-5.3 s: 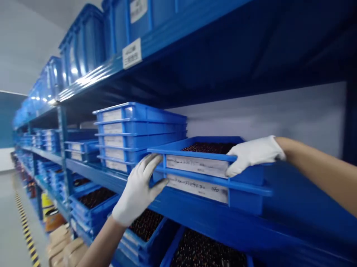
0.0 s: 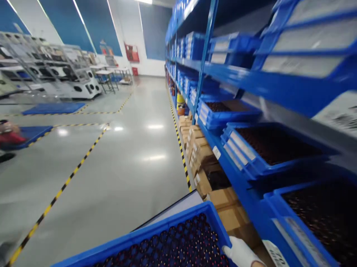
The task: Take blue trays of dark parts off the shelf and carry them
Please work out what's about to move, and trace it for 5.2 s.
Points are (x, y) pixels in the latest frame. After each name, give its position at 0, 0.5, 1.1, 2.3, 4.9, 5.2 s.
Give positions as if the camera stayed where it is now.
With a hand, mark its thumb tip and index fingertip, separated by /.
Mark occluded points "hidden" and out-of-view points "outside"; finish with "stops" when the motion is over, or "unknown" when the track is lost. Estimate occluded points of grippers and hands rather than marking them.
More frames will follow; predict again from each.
blue tray of dark parts: (159, 252) (175, 261) (184, 254) (174, 199) stops
blue tray of dark parts: hidden hidden hidden hidden (145, 246) outside
right hand: (226, 245)/(222, 244) (217, 217)/(221, 224) (219, 203)/(226, 212) unknown

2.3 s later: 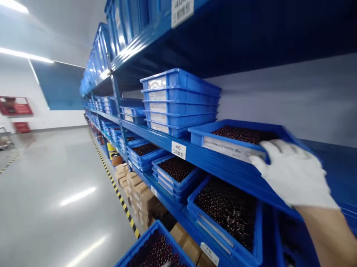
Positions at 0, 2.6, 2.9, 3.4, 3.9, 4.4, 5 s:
blue tray of dark parts: (245, 142) outside outside outside outside outside outside
black-edged gray cart: outside outside outside outside outside outside (71, 256)
right hand: (252, 157)/(262, 145) outside outside (184, 248)/(189, 251) (183, 246)/(188, 250) (170, 236)/(175, 242) (134, 215)/(141, 220)

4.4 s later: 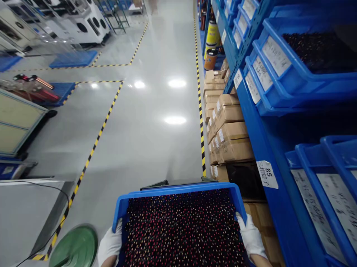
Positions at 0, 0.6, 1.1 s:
blue tray of dark parts: (180, 231) (167, 176) (168, 134)
black-edged gray cart: (178, 184) (164, 148) hidden
left hand: (123, 218)/(122, 227) (119, 169)/(119, 179) (118, 140)/(118, 146)
right hand: (239, 213)/(239, 217) (211, 151)/(215, 160) (193, 108)/(202, 118)

